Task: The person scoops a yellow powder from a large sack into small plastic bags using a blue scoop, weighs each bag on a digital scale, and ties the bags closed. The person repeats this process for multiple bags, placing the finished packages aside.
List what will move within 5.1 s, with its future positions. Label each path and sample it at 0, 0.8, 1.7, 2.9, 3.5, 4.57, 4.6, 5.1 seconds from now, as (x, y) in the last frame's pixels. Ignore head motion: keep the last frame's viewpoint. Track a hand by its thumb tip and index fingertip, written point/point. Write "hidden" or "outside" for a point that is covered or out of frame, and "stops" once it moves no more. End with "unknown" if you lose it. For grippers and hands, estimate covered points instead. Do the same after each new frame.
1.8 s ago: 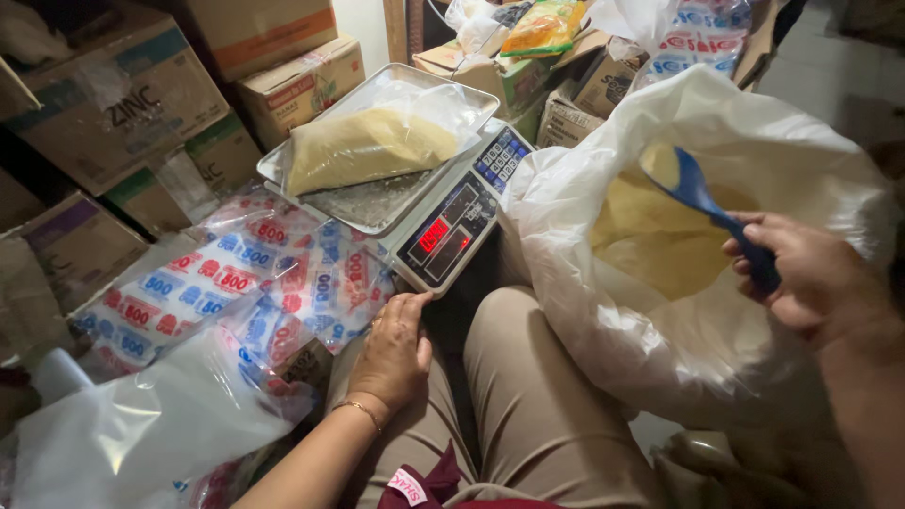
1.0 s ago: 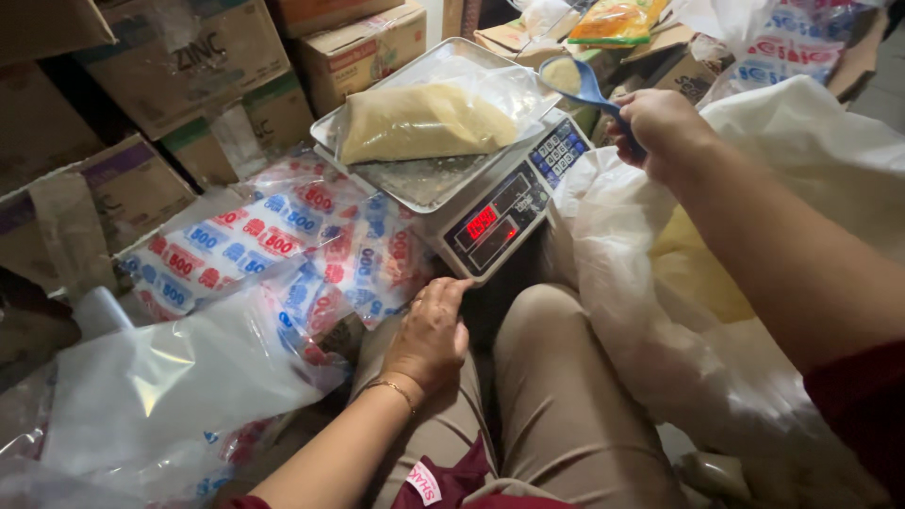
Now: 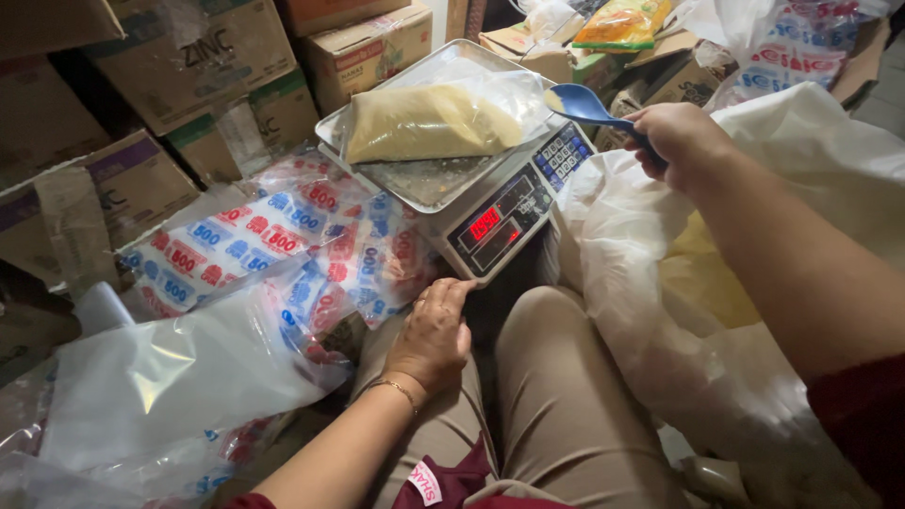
blue plastic scoop: (600, 116) (618, 121) (576, 119) (797, 224) (723, 257) stops
small clear plastic bag of yellow powder: (436, 122) (436, 122) (436, 122) (436, 122) (436, 122) (415, 114) (413, 115) (418, 46)
left hand: (463, 327)/(471, 281) (464, 324)/(472, 282) (463, 327)/(471, 283) (463, 326)/(471, 285) (489, 261)/(514, 232) (517, 96)/(515, 87) (515, 90)/(511, 81) outside
right hand: (643, 123)/(625, 124) (657, 140)/(640, 136) (611, 128)/(592, 131) (881, 237)/(849, 234) (716, 195)/(698, 187) (615, 215)/(597, 211) (615, 215)/(597, 211) (608, 223)/(591, 218)

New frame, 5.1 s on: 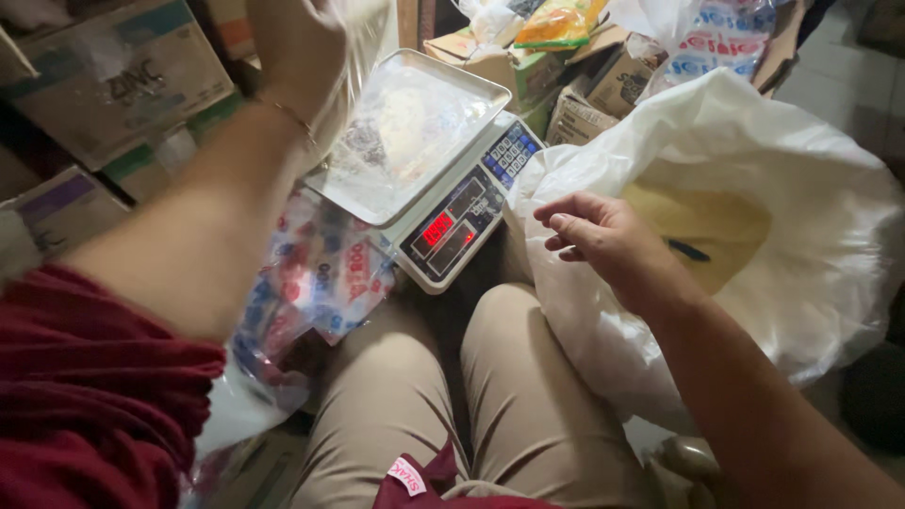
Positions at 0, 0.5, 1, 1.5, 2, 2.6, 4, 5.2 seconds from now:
small clear plastic bag of yellow powder: (353, 64) (370, 143) (543, 248) (585, 316) (600, 340) (640, 346) (650, 345) (621, 358)
left hand: outside outside (540, 5)/(544, 25) (528, 139)/(528, 158) (547, 182)/(529, 198) (616, 185)/(574, 183) (676, 191)/(697, 219) (640, 288)/(670, 274)
right hand: (554, 221)/(539, 218) (584, 150)/(567, 131) (668, 103)/(639, 53) (730, 219)/(748, 251) (710, 225)/(728, 233) (808, 223)/(790, 234) (763, 338)/(734, 239) (580, 263)/(624, 243)

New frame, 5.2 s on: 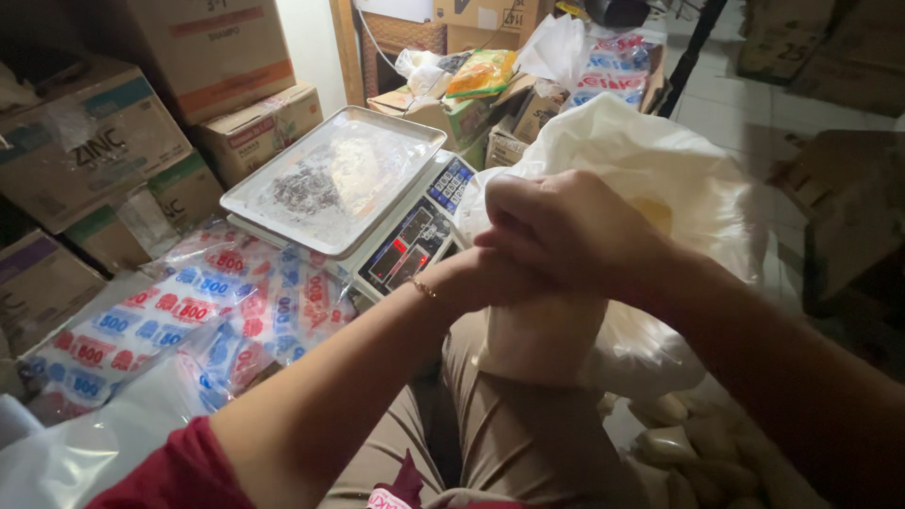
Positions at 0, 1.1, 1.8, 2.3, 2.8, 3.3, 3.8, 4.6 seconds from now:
small clear plastic bag of yellow powder: (542, 328) (555, 345) (580, 351) (582, 351) (570, 346) (608, 335) (597, 372) (562, 345)
left hand: (564, 281)/(586, 265) (553, 242)/(570, 253) (617, 243)/(616, 253) (597, 297)/(619, 222) (585, 257)/(593, 265) (640, 271)/(634, 272) (657, 285)/(661, 272) (555, 345)/(567, 343)
right hand: (479, 241)/(511, 222) (560, 251)/(559, 216) (557, 293)/(569, 277) (559, 282)/(568, 272) (542, 289)/(552, 275) (570, 289)/(571, 289) (595, 300)/(590, 305) (527, 353)/(527, 331)

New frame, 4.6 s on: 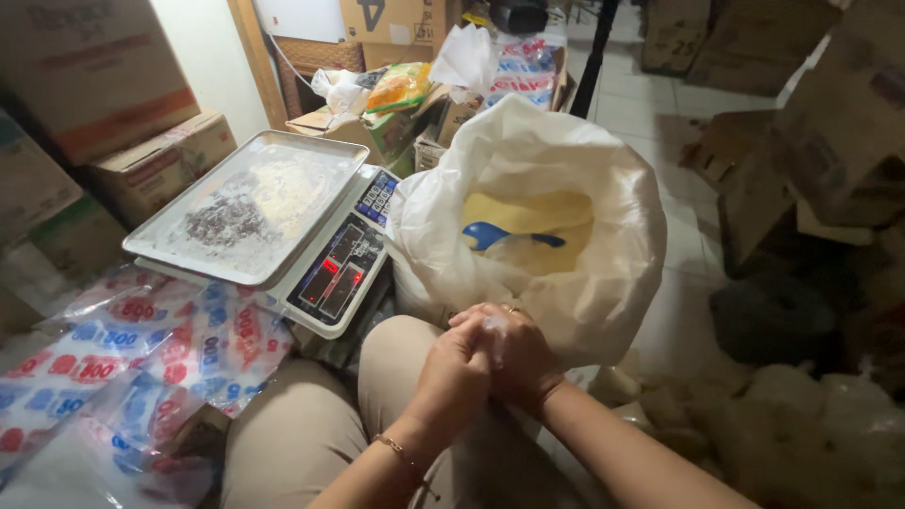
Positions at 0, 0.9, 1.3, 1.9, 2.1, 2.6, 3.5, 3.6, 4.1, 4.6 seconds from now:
small clear plastic bag of yellow powder: (495, 339) (495, 333) (467, 326) (454, 327) (452, 319) (463, 339) (459, 338) (458, 344) (456, 350) (444, 365)
left hand: (488, 340)/(499, 336) (484, 322)/(495, 327) (485, 239)/(481, 206) (467, 175)/(493, 176) (478, 236)/(456, 150) (499, 284)/(507, 263) (477, 251)/(487, 280) (469, 252)/(480, 277) (465, 257)/(473, 281) (452, 313)/(461, 294)
right hand: (462, 352)/(460, 330) (453, 341)/(450, 307) (462, 263)/(450, 212) (458, 220)/(451, 205) (458, 216)/(434, 216) (419, 200)/(416, 218) (491, 182)/(491, 185) (505, 181)/(505, 179) (476, 272)/(457, 243) (498, 282)/(500, 273)

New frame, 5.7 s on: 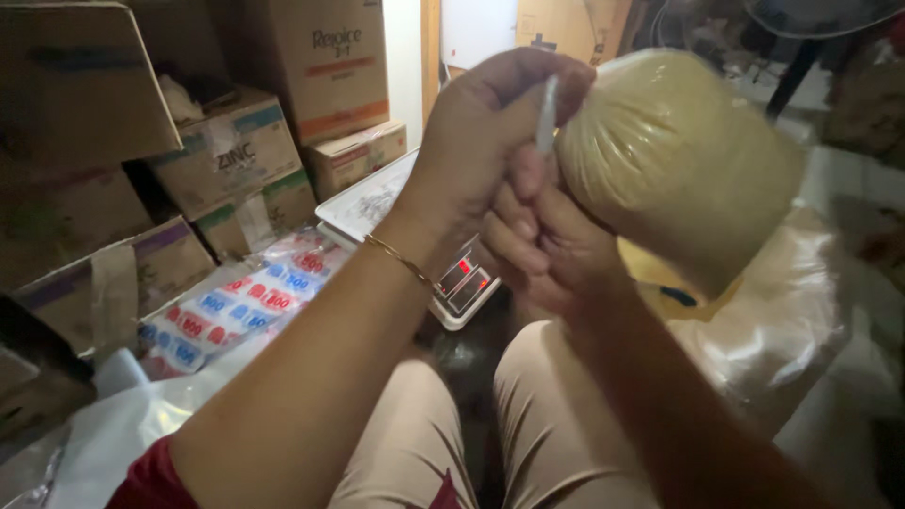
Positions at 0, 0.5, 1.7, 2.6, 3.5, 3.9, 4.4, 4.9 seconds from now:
small clear plastic bag of yellow powder: (679, 167) (654, 238) (591, 357) (569, 354) (568, 356) (574, 352) (579, 346) (582, 342)
left hand: (560, 85)/(577, 81) (521, 135)/(533, 125) (587, 279)/(593, 279) (584, 272)/(592, 264) (590, 276)/(595, 275) (593, 270)/(578, 243) (590, 269)/(589, 240) (589, 260)/(588, 243)
right hand: (541, 170)/(532, 190) (555, 128)/(540, 136) (626, 296)/(622, 289) (593, 291)/(613, 262) (598, 280)/(605, 258) (602, 272)/(603, 257) (603, 268)/(601, 262) (609, 268)/(615, 257)

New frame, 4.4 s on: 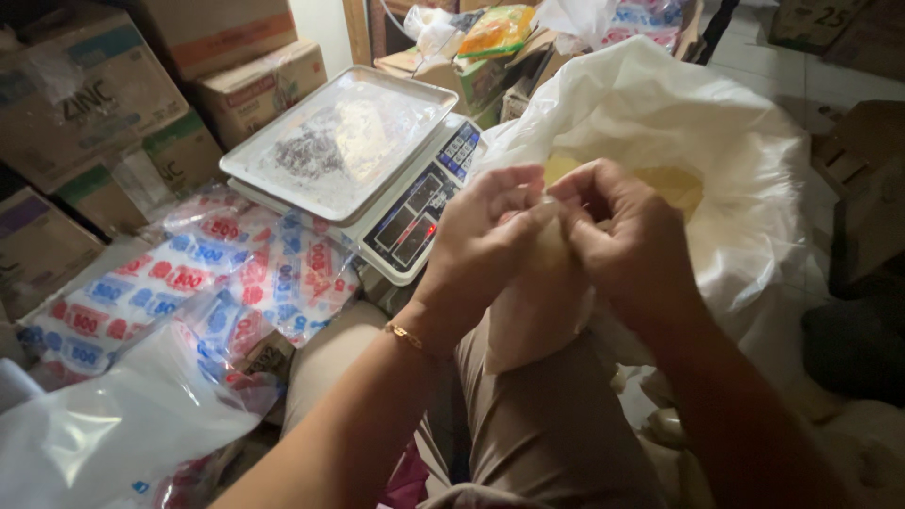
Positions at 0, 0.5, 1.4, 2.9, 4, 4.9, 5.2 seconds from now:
small clear plastic bag of yellow powder: (540, 297) (543, 293) (552, 294) (543, 298) (532, 291) (547, 276) (540, 282)
left hand: (547, 205)/(544, 168) (545, 194)/(543, 172) (553, 211)/(562, 223) (561, 209)/(547, 195) (564, 219)/(546, 208) (562, 348)/(516, 270) (557, 352)/(522, 276)
right hand: (562, 202)/(559, 195) (570, 202)/(576, 187) (574, 191)/(593, 188) (579, 171)/(581, 198) (568, 177)/(554, 204) (608, 258)/(581, 261) (614, 258)/(578, 272)

